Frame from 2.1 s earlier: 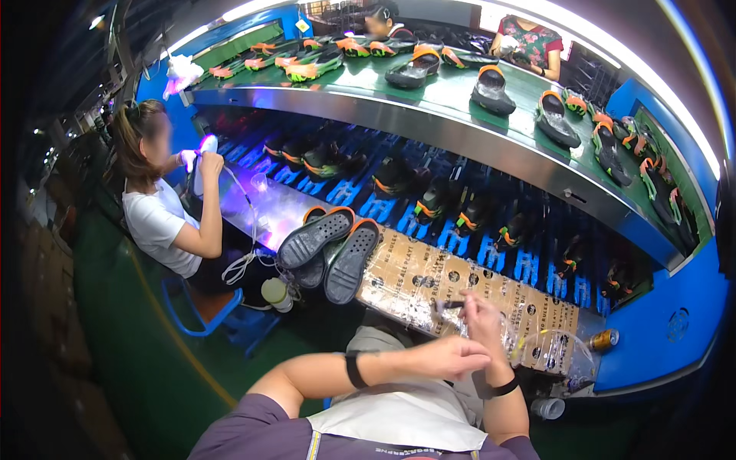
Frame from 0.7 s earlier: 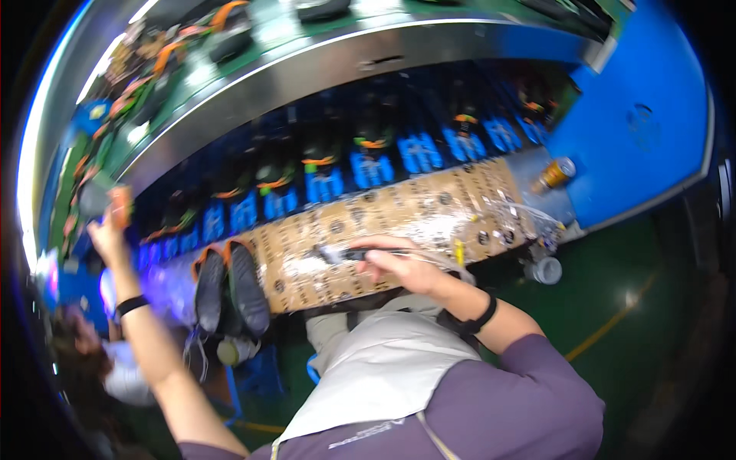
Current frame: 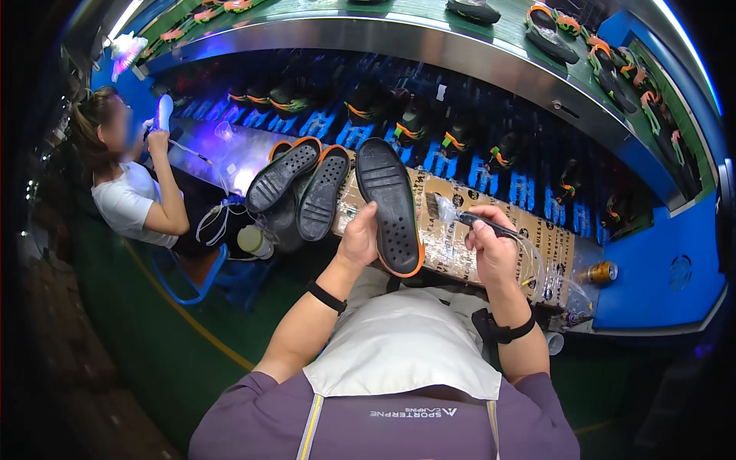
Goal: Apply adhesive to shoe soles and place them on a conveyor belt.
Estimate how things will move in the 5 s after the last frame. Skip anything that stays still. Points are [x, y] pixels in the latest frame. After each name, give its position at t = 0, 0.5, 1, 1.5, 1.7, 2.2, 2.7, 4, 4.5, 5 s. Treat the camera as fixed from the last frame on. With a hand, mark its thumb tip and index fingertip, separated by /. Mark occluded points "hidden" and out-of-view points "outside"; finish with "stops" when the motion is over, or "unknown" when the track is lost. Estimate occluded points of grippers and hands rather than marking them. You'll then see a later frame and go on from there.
glue brush with feed tube: [469, 219] [428, 190] [424, 187] [429, 242] [436, 201] [420, 217] [412, 218] [436, 234] [435, 229] [472, 206]
black sole with orange-green trim: [389, 207] [403, 216] [406, 222] [400, 215] [410, 218] [411, 222] [392, 201] [428, 142] [451, 164] [373, 202]
left hand: [375, 203]/[398, 189] [368, 200]/[412, 195] [370, 205]/[414, 202] [370, 200]/[409, 196] [372, 199]/[416, 197] [370, 199]/[412, 196] [349, 180]/[392, 172] [382, 100]/[426, 102] [459, 126]/[455, 163] [315, 186]/[369, 191]
right hand: [474, 224]/[470, 212] [429, 194]/[427, 186] [423, 190]/[422, 182] [427, 246]/[422, 233] [433, 217]/[429, 203] [425, 219]/[418, 204] [416, 230]/[410, 215] [435, 250]/[419, 233] [434, 238]/[418, 220] [473, 210]/[469, 200]

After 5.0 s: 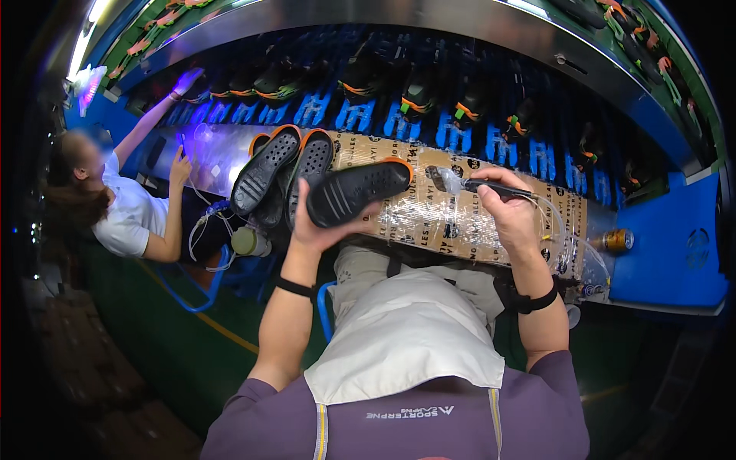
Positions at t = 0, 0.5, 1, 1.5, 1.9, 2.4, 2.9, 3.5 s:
glue brush with feed tube: [476, 185] [440, 170] [417, 241] [393, 185] [401, 181] [382, 235] [394, 243] [421, 260]
black sole with orange-green trim: [360, 191] [399, 205] [392, 188] [389, 192] [383, 191] [362, 169] [342, 149] [383, 132]
left hand: [298, 177]/[359, 174] [373, 211]/[414, 207] [364, 196]/[407, 192] [353, 200]/[401, 184] [349, 196]/[398, 179] [332, 191]/[373, 171] [308, 171]/[380, 158] [314, 132]/[396, 130]
right hand: [478, 190]/[472, 178] [428, 170]/[430, 162] [412, 250]/[406, 239] [395, 190]/[389, 171] [397, 190]/[390, 173] [383, 237]/[367, 220] [394, 250]/[376, 235] [423, 277]/[400, 263]

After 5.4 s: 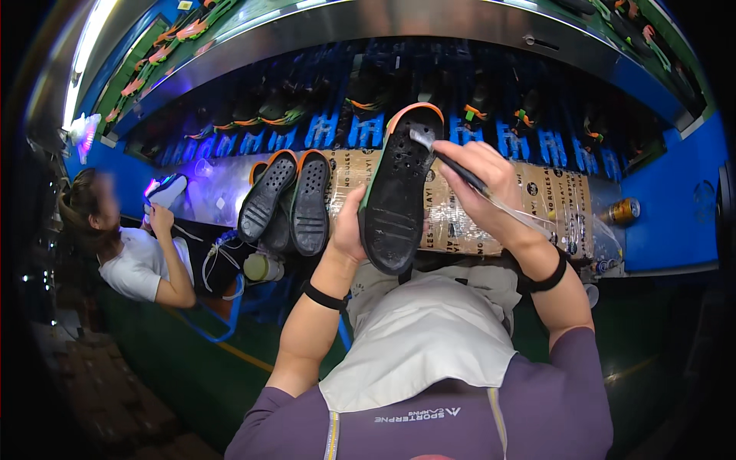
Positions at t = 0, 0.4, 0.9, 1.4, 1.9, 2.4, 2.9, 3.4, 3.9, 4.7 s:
glue brush with feed tube: [451, 163] [425, 200] [453, 189] [447, 211] [468, 186] [465, 190] [465, 193] [464, 198] [464, 192] [458, 179]
black sole with orange-green trim: [400, 187] [393, 195] [393, 193] [383, 184] [364, 200] outside outside outside stops
black sole with orange-green trim: hidden hidden hidden hidden [210, 15] [210, 15] [210, 15] [221, 9] [193, 48] [351, 190]
left hand: [368, 184]/[417, 184] [359, 192]/[402, 185] [360, 199]/[393, 186] [370, 207]/[385, 186] [336, 213]/[378, 198] [194, 53]/[263, 11] [259, 17]/[229, 15] [205, 35]/[201, 15] [180, 42]/[176, 53] [339, 187]/[360, 169]
right hand: [446, 171]/[442, 149] [423, 235]/[408, 215] [453, 203]/[444, 184] [449, 210]/[441, 204] [468, 193]/[470, 178] [466, 198]/[467, 181] [464, 201]/[464, 183] [463, 205]/[464, 188] [463, 202]/[462, 185] [459, 181]/[452, 173]

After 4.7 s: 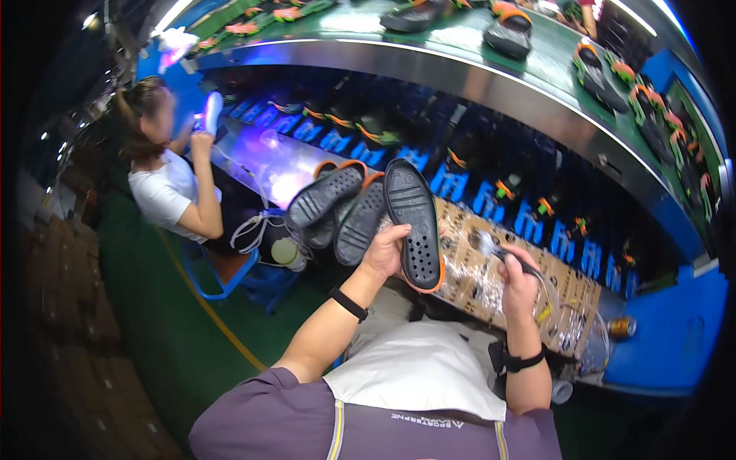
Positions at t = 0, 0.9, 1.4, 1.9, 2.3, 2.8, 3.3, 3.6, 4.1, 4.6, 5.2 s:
glue brush with feed tube: [506, 254] [462, 282] [450, 244] [443, 258] [443, 262] [439, 285] [449, 269] [449, 271] [452, 265] [495, 248] [470, 226]
black sole with orange-green trim: [414, 225] [430, 243] [435, 258] [425, 247] [403, 219] [398, 184] [452, 180] [474, 201] [472, 211] [396, 234] [431, 260]
left hand: [407, 219]/[428, 211] [402, 213]/[447, 219] [406, 225]/[449, 226] [397, 214]/[438, 214] [374, 189]/[432, 192] [353, 156]/[429, 160] [419, 132]/[468, 145] [473, 150]/[490, 180] [489, 175]/[479, 206] [356, 208]/[397, 215] [408, 255]/[443, 258]
right hand: [506, 256]/[503, 247] [456, 280]/[454, 268] [455, 246]/[450, 229] [445, 263]/[439, 248] [433, 274]/[428, 256] [435, 292]/[423, 273] [444, 282]/[432, 259] [448, 277]/[431, 256] [449, 274]/[434, 256] [491, 254]/[489, 242] [459, 226]/[461, 219]

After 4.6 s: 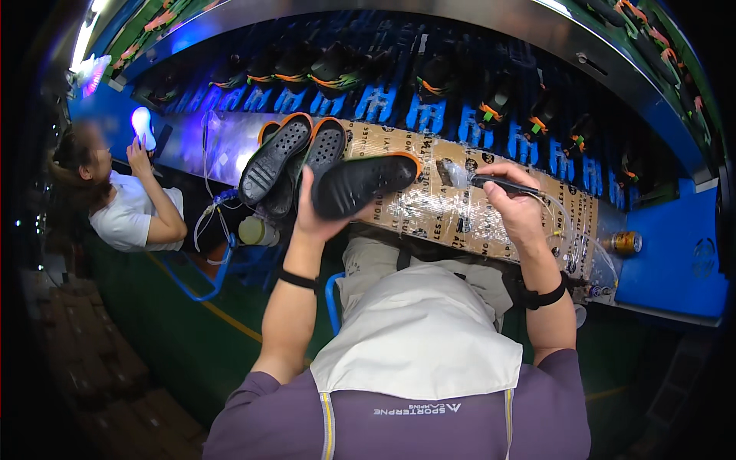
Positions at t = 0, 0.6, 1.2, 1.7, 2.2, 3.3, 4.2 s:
glue brush with feed tube: [485, 181] [450, 159] [438, 147] [401, 198] [401, 198] [422, 226] [438, 238]
black sole with orange-green trim: [366, 184] [414, 204] [413, 190] [399, 179] [379, 160] [374, 112] [430, 154]
left hand: [312, 168]/[362, 162] [386, 205]/[427, 199] [380, 191]/[422, 178] [360, 184]/[409, 169] [341, 172]/[389, 153] [325, 114]/[399, 106] [400, 126]/[422, 135]
right hand: [482, 188]/[477, 175] [437, 161]/[437, 153] [429, 159]/[430, 141] [403, 192]/[395, 174] [395, 211]/[385, 195] [421, 248]/[401, 226] [438, 245]/[419, 227]

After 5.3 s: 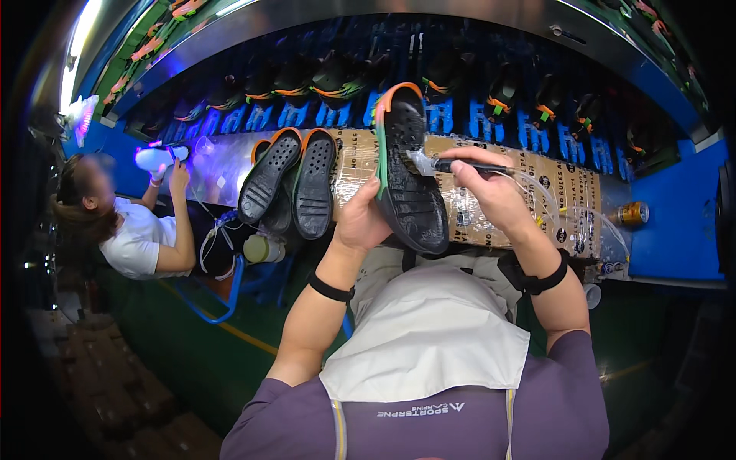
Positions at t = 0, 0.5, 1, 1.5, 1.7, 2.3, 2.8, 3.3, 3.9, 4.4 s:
glue brush with feed tube: [452, 166] [457, 189] [481, 158] [476, 177] [472, 177] [472, 179] [469, 183] [470, 183] [478, 179] [442, 171]
black sole with orange-green trim: [409, 170] [393, 163] [369, 171] [287, 23] outside outside outside stops
black sole with orange-green trim: hidden hidden outside outside outside outside outside [204, 10] [245, 94] [373, 190]
left hand: [375, 175]/[409, 155] [369, 178]/[386, 146] [335, 175]/[375, 158] [210, 45]/outside [199, 30]/outside outside [205, 12]/outside [198, 1]/[193, 6] [244, 86]/[256, 80] [327, 177]/[372, 157]
right hand: [455, 167]/[444, 160] [457, 189]/[447, 180] [480, 165]/[475, 153] [475, 182]/[476, 167] [471, 182]/[472, 166] [470, 186]/[471, 169] [471, 193]/[471, 175] [470, 193]/[471, 176] [472, 181]/[471, 170] [440, 172]/[432, 164]

